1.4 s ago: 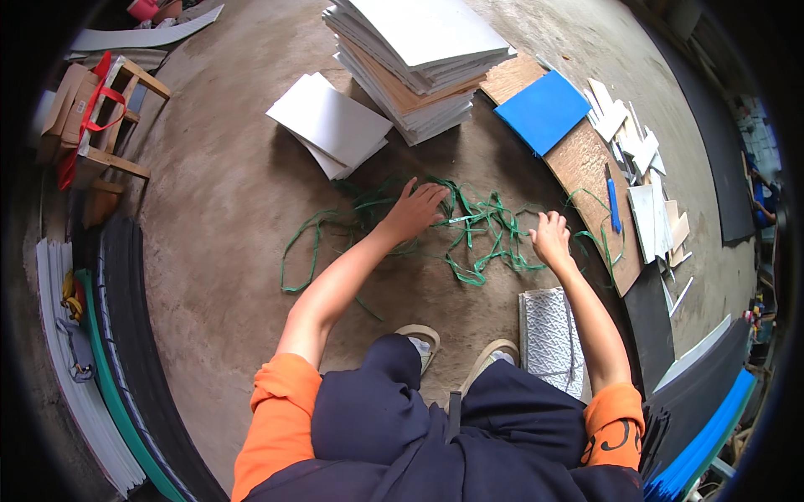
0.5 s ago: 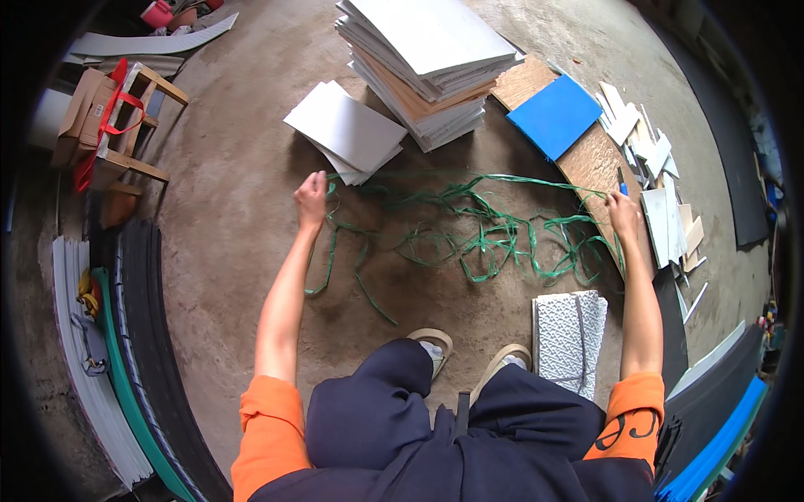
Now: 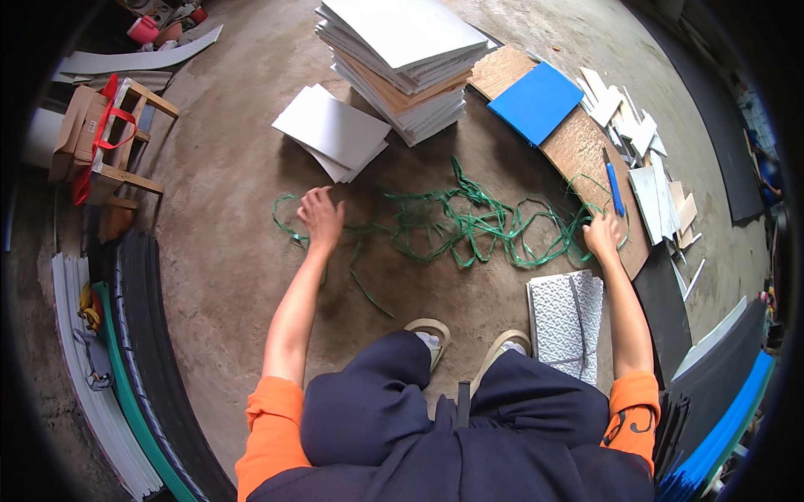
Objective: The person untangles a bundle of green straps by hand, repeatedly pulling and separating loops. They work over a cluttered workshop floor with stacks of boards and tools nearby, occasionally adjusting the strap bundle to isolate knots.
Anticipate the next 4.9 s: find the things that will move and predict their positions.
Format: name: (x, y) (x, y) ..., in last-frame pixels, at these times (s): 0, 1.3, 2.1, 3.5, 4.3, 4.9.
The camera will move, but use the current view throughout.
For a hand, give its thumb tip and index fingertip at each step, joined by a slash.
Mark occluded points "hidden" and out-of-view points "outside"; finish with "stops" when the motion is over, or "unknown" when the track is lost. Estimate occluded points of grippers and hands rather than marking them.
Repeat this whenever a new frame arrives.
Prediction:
tangled green plastic straps: (471, 226) (475, 218) (476, 226) (482, 224) (538, 226) (483, 215)
left hand: (344, 203)/(332, 192) (297, 211)/(294, 215) (460, 241)/(455, 213) (344, 197)/(329, 189) (518, 208)/(512, 200) (481, 126)/(463, 135)
right hand: (585, 229)/(597, 218) (664, 205)/(657, 203) (511, 218)/(491, 197) (661, 188)/(650, 185) (710, 195)/(703, 201) (520, 172)/(519, 171)

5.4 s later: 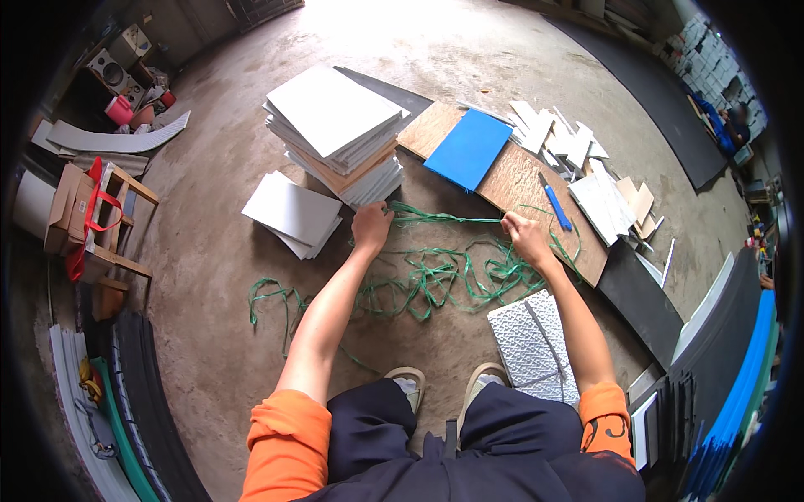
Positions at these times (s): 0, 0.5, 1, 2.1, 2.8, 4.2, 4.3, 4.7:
tangled green plastic straps: (437, 261) (432, 268) (433, 278) (459, 256) (486, 163) (323, 266) (334, 263) (395, 252)
left hand: (389, 212)/(381, 210) (311, 247)/(307, 247) (270, 269)/(272, 272) (377, 252)/(367, 235) (451, 217)/(446, 199) (260, 307)/(242, 295) (279, 306)/(254, 285) (317, 287)/(303, 277)
right hand: (504, 221)/(507, 223) (585, 232)/(581, 241) (615, 263)/(609, 264) (503, 207)/(507, 206) (570, 6)/(568, 13) (342, 216)/(348, 210) (350, 217)/(353, 213) (448, 180)/(444, 191)

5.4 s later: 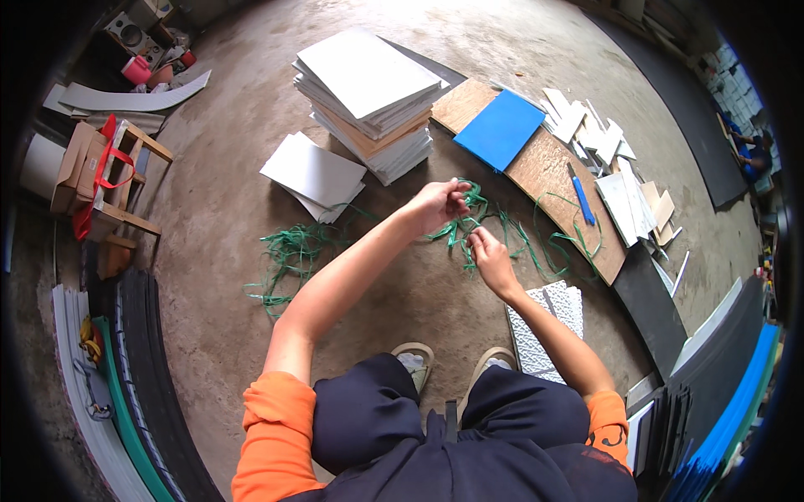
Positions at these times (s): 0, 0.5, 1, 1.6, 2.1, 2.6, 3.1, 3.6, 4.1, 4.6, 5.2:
tangled green plastic straps: (460, 226) (461, 227) (462, 224) (479, 229) (481, 238) (496, 235) (489, 242) (513, 228) (491, 231) (488, 236) (490, 238)
left hand: (451, 177)/(465, 189) (413, 146)/(419, 157) (437, 181)/(428, 195) (462, 223)/(454, 233) (477, 229)/(471, 230) (483, 229)/(476, 227) (520, 202)/(516, 212) (520, 161)/(525, 172) (496, 172)/(509, 175) (490, 177)/(494, 185) (499, 202)/(496, 199)
right hand: (472, 236)/(470, 242) (471, 288)/(471, 286) (482, 263)/(487, 241) (507, 210)/(508, 202) (487, 231)/(488, 230) (561, 241)/(557, 248) (591, 242)/(596, 247) (577, 197)/(574, 201) (504, 205)/(498, 209) (508, 199)/(513, 188) (513, 205)/(512, 200)

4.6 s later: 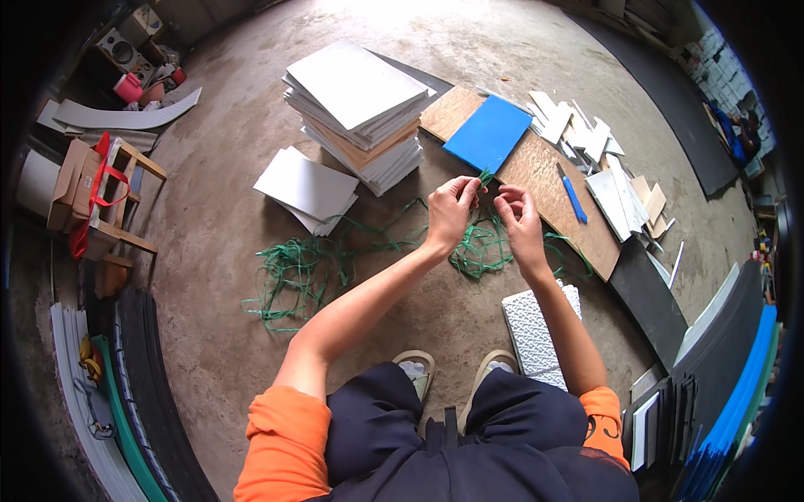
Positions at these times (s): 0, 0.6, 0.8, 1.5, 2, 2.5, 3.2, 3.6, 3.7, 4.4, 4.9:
left hand: (475, 181)/(480, 188) (486, 204)/(483, 202) (487, 205)/(486, 204) (484, 190)/(485, 196) (492, 209)/(498, 199) (488, 214)/(490, 205) (486, 210)/(486, 210) (484, 213)/(484, 222) (485, 215)/(483, 224) (492, 208)/(488, 202) (488, 207)/(487, 201)
right hand: (495, 200)/(499, 190) (501, 207)/(499, 202) (502, 210)/(502, 206) (492, 215)/(498, 218) (497, 218)/(498, 217) (503, 208)/(500, 213) (495, 213)/(490, 204) (500, 216)/(500, 208) (497, 217)/(497, 210) (499, 205)/(500, 201) (497, 205)/(495, 200)

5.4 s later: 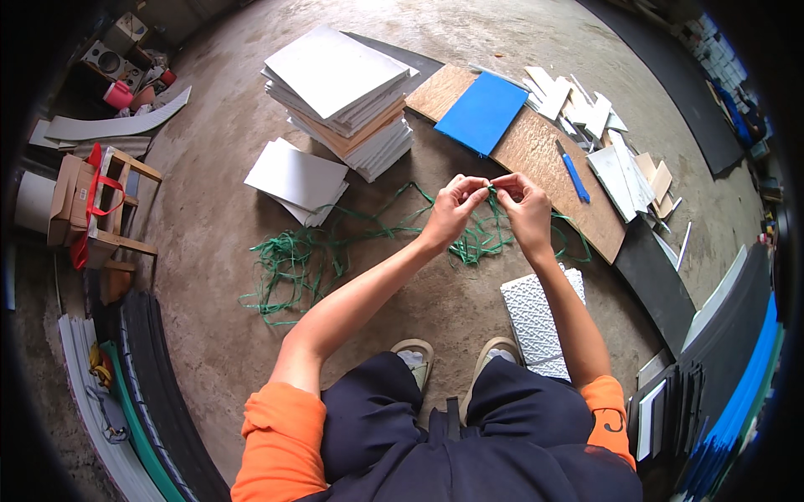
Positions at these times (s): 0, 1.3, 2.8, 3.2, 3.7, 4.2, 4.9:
left hand: (487, 190)/(489, 185) (477, 193)/(475, 191) (483, 191)/(460, 197) (492, 194)/(487, 190) (499, 192)/(499, 187) (500, 192)/(502, 184) (488, 177)/(470, 192)
right hand: (499, 189)/(497, 184) (497, 206)/(499, 205) (485, 216)/(485, 218) (509, 201)/(502, 188) (512, 193)/(515, 182) (513, 189)/(511, 185) (497, 202)/(502, 205)

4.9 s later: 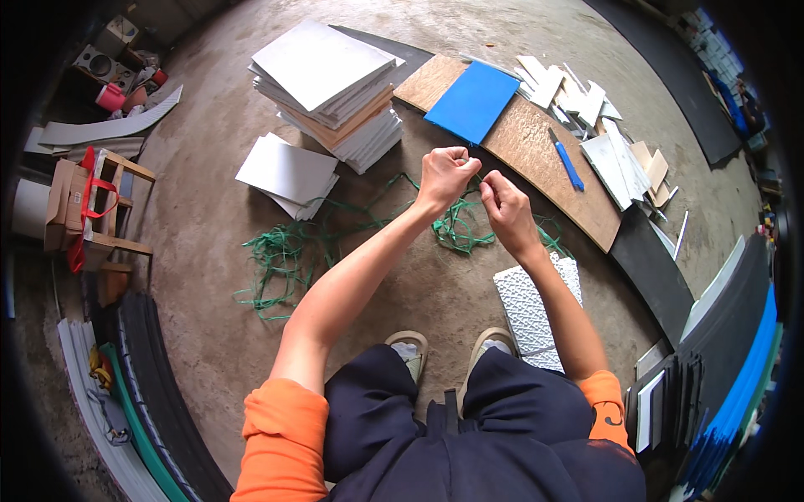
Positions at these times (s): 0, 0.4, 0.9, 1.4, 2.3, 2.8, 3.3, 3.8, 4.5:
tangled green plastic straps: (461, 222) (454, 219) (458, 212) (460, 219) (472, 221) (465, 221) (458, 220) (459, 209) (460, 203)
left hand: (475, 160)/(457, 174) (461, 167)/(450, 174) (467, 167)/(462, 158) (480, 170)/(461, 186) (496, 187)/(494, 182) (482, 178)/(476, 184) (473, 175)/(458, 180) (468, 173)/(458, 189) (450, 153)/(446, 167)
right hand: (485, 184)/(491, 187) (476, 205)/(483, 213) (487, 208)/(498, 210) (489, 205)/(494, 200) (506, 190)/(518, 192) (490, 199)/(498, 187) (477, 198)/(485, 199) (499, 186)/(502, 200) (511, 171)/(498, 183)

